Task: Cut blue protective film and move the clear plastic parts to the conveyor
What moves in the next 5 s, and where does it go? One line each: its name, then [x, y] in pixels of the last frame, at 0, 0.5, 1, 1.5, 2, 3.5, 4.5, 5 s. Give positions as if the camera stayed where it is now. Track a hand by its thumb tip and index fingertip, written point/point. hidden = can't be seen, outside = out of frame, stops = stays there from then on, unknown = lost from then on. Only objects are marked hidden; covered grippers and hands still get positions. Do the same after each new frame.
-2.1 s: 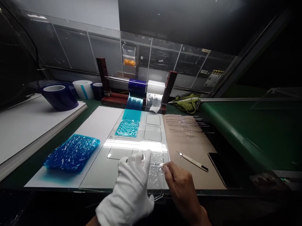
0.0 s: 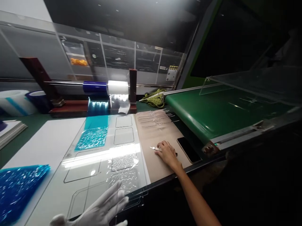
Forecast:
metal utility knife: [163, 151] [123, 194] [118, 209] [140, 199] [152, 190] [164, 151] stops
clear plastic panel: [90, 200] [101, 223] outside [130, 210] [139, 202] [117, 183] [112, 170] [112, 170]
right hand: [157, 149]/[157, 148] [125, 196]/[123, 213] outside/[123, 224] outside/[145, 216] outside/[154, 203] [117, 185]/[119, 155] [129, 140]/[121, 121] [129, 141]/[122, 120]

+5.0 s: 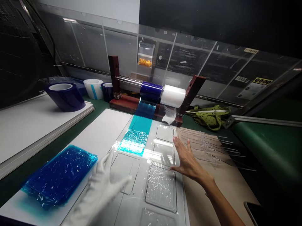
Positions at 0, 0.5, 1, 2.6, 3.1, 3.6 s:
metal utility knife: [232, 224] [232, 224] [232, 224] [228, 217] [185, 223] [188, 217]
blue protective film strip: [138, 132] [138, 132] [137, 132] hidden [124, 170] [124, 170]
clear plastic panel: [158, 218] [161, 185] [162, 190] stops
clear plastic panel: [161, 186] [162, 153] stops
left hand: [129, 174]/[114, 150] [132, 119]/[130, 119] [124, 137]/[124, 137] unknown
right hand: [172, 166]/[175, 138] [174, 192]/[175, 165] [168, 167]/[165, 162] [225, 210]/[224, 211] [166, 209]/[160, 208] [173, 207]/[173, 217]

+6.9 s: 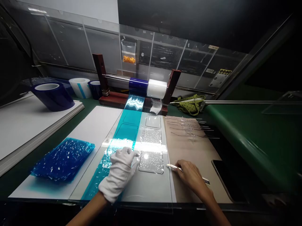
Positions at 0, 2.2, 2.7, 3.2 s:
metal utility knife: [188, 173] hidden [128, 162] [144, 165]
left hand: [136, 162]/[136, 156] [122, 111]/[117, 104] [93, 176]/[94, 178] [92, 176]/[91, 180]

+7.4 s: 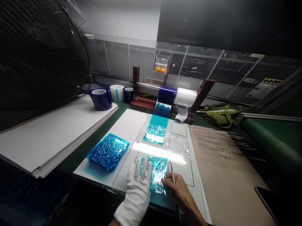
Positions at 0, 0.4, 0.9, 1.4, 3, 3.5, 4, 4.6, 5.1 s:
metal utility knife: [174, 183] [175, 195] [177, 178] [198, 165] [227, 189] stops
clear plastic panel: [155, 176] [138, 178] [109, 149] stops
left hand: [147, 186]/[150, 160] [121, 172]/[119, 163] [104, 138]/[102, 139] [161, 148]/[156, 131] unknown
right hand: [162, 176]/[166, 183] [166, 196]/[161, 186] [178, 180]/[176, 177] [200, 168]/[199, 169] outside outside unknown

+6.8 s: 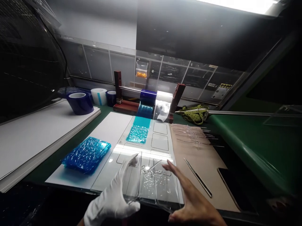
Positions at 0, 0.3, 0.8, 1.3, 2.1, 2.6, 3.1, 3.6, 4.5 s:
metal utility knife: [198, 177] [198, 177] [198, 177] [198, 177] [198, 177] [192, 168] [176, 200] [180, 208] [212, 188]
clear plastic panel: [129, 176] [125, 178] [126, 188] [119, 203] [94, 197] [126, 191] [159, 203] [167, 211] [174, 195]
clear plastic panel: [168, 185] [165, 184] [168, 188] [168, 198] [125, 175] [124, 167] stops
clear plastic sprue: [150, 171] [146, 173] [149, 179] [143, 192] [113, 158] stops
left hand: [136, 200]/[134, 155] [117, 187]/[132, 160] [129, 217]/[138, 163] outside/[128, 166] [104, 210]/[91, 173] [129, 192]/[128, 174] [156, 185]/[163, 175] [162, 191]/[171, 184] [167, 206]/[173, 164]
right hand: [171, 220]/[171, 161] [173, 199]/[158, 151] [171, 214]/[170, 159] [178, 222]/[168, 165] [120, 177]/[128, 142] [190, 162]/[192, 166] [182, 208]/[174, 215] outside/[183, 225] [199, 188]/[202, 185]

